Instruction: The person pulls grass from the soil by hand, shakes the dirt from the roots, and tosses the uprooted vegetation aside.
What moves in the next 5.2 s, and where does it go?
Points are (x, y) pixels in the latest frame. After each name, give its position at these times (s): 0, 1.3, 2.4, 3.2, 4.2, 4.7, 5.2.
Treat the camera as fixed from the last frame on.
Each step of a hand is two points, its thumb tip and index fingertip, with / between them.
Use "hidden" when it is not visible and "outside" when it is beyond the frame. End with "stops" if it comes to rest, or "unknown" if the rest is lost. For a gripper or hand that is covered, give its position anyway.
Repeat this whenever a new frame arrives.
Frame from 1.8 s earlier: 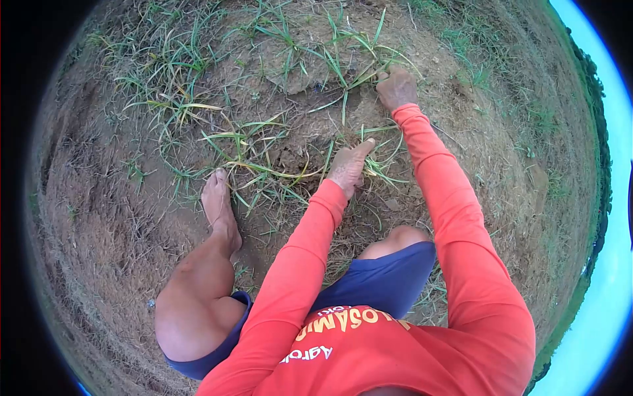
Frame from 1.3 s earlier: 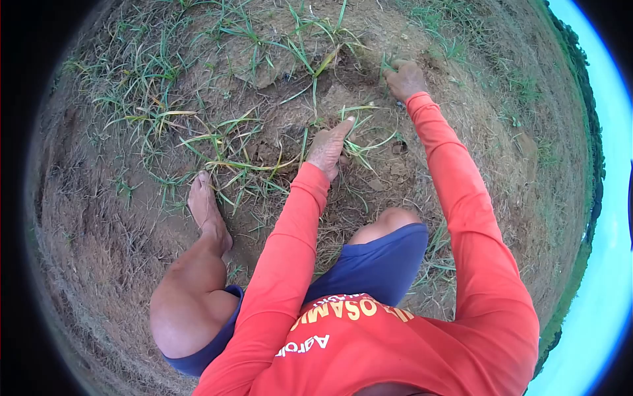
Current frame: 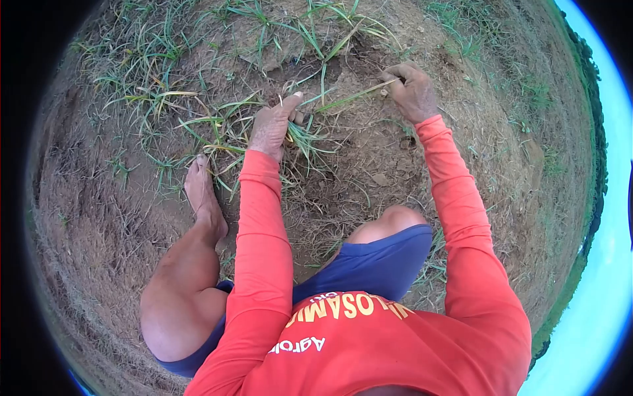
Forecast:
bunch of green grass with roots: (299, 134) (355, 135) (370, 120) (371, 120) (369, 122) (382, 146) (450, 149)
small green grass tuft: hidden hidden (450, 38) (471, 47) (486, 42) (493, 92) hidden
left hand: (298, 95)/(293, 113) (362, 104)/(363, 117) (377, 106)/(361, 120) (377, 107)/(361, 118) (375, 109)/(358, 116) (391, 121)/(379, 126) (466, 134)/(457, 134)
right hand: (387, 81)/(386, 76) (441, 49)/(440, 50) (442, 41)/(446, 42) (489, 36)/(486, 41) (496, 34)/(503, 46) (509, 89)/(504, 99) (465, 172)/(468, 155)

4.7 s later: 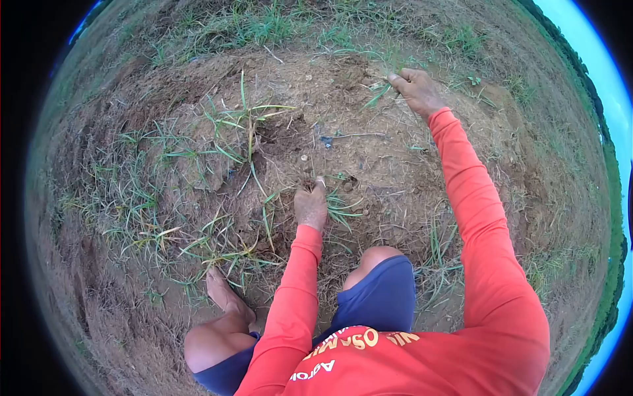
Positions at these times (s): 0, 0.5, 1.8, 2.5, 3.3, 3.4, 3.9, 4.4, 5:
bunch of green grass with roots: (326, 201) (352, 182) hidden hidden hidden hidden hidden hidden hidden
long-bladed green grass clump: hidden hidden (455, 274) (455, 274) (455, 274) (455, 274) (441, 267) (437, 266) (443, 266)
left hand: (320, 178)/(316, 185) (351, 163)/(355, 163) (401, 192)/(396, 186) (383, 133)/(371, 126) (306, 181)/(300, 174) (309, 183)/(301, 176) (306, 183)/(299, 174) (302, 183)/(294, 175) (286, 199)/(276, 187)
right hand: (390, 77)/(397, 87) (389, 186)/(384, 170) (489, 267)/(496, 265) (456, 295)/(456, 293) (474, 244)/(473, 244) (480, 241)/(479, 239) (440, 266)/(442, 270) (436, 265)/(437, 269) (440, 273)/(440, 276)

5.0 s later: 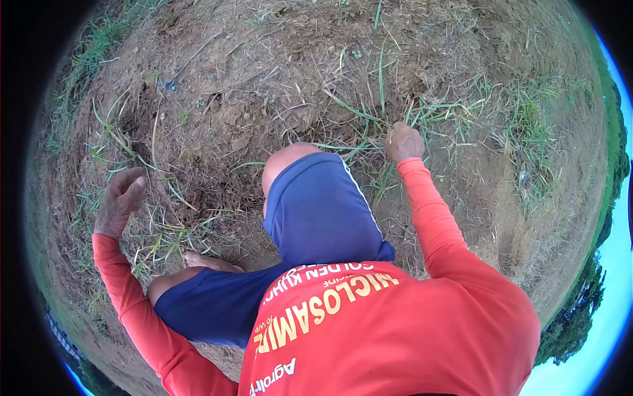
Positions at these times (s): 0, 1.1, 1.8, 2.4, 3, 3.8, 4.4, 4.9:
long-bladed green grass clump: (386, 125) (380, 123) (374, 123) (371, 126) (421, 143) (385, 142) (543, 187) hidden
left hand: (141, 179)/(141, 170) (139, 173)/(140, 161) (137, 173)/(138, 163) (138, 174)/(140, 163) (139, 169)/(140, 162) (154, 160)/(153, 152) (162, 155)/(160, 150) (148, 172)/(149, 180)
right hand: (392, 133)/(396, 136) (374, 123)/(385, 127) (374, 118)/(385, 123) (377, 121)/(380, 121) (423, 127)/(423, 122) (380, 114)/(380, 116) (555, 188)/(563, 198) (424, 123)/(429, 120)

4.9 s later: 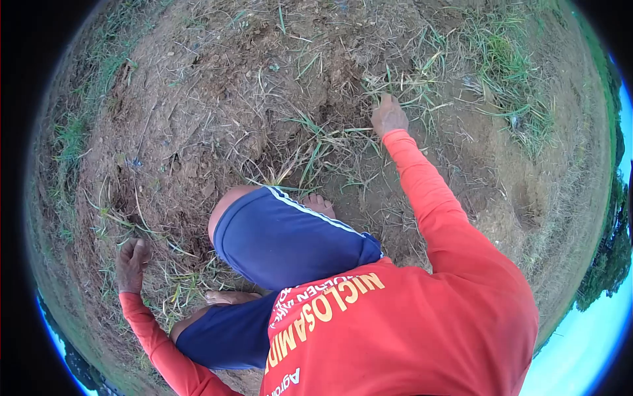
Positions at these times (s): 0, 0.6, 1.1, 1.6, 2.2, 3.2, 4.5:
thin grass tuft: (388, 94) (378, 97) (407, 96) hidden hidden hidden hidden
yellow-green grass plant: (104, 213) (104, 213) (104, 213) (104, 213) (113, 219) (119, 210) (100, 234)
left hand: (140, 241)/(143, 246) (142, 232)/(145, 233) (133, 241)/(135, 237) (54, 286)/(57, 278) (83, 310)/(83, 300) (105, 315)/(106, 306) (96, 293)/(101, 290)
right hand: (377, 103)/(383, 98) (373, 107)/(378, 109) (418, 91)/(421, 77) (158, 173)/(177, 160) (132, 229)/(134, 220) (133, 221)/(138, 216) (122, 254)/(121, 239)

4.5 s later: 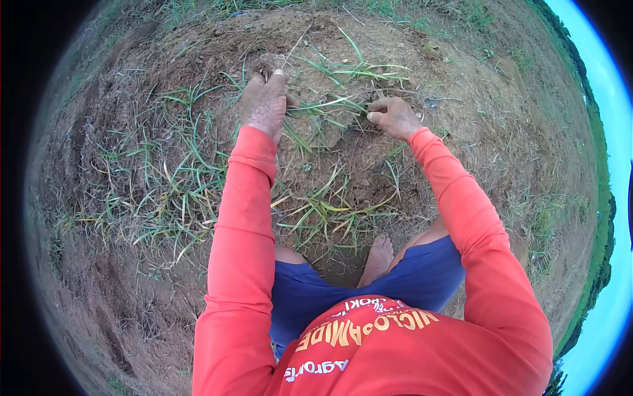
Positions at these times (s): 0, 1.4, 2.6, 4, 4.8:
yellow-green grass plant: (374, 75) (433, 37) (347, 117) hidden hidden
bunch of long grass with muddy roots: (282, 111) (267, 111) (331, 145) (231, 119) (241, 113)
left hand: (282, 71)/(285, 82) (276, 65)/(269, 77) (338, 95)/(344, 103) (233, 65)/(227, 85) (246, 65)/(247, 87)
right hand: (370, 116)/(373, 108) (417, 49)/(416, 48) (345, 142)/(336, 125) (349, 85)/(353, 85) (389, 61)/(392, 65)

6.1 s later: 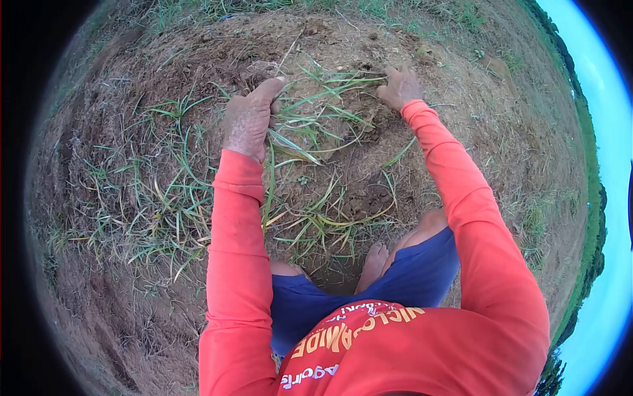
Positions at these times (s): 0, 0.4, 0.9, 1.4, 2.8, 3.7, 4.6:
bunch of long grass with muddy roots: (277, 127) (270, 130) (265, 131) (258, 132) (248, 129) (242, 139) (238, 140)
left hand: (281, 82)/(281, 92) (278, 82)/(274, 98) (273, 82)/(270, 98) (268, 82)/(263, 106) (237, 82)/(241, 93) (238, 87)/(235, 117) (234, 88)/(231, 118)
right hand: (383, 86)/(383, 75) (360, 91)/(362, 88) (369, 80)/(369, 76) (362, 95)/(365, 94) (353, 116)/(358, 115) (327, 111)/(332, 110) (325, 104)/(328, 104)

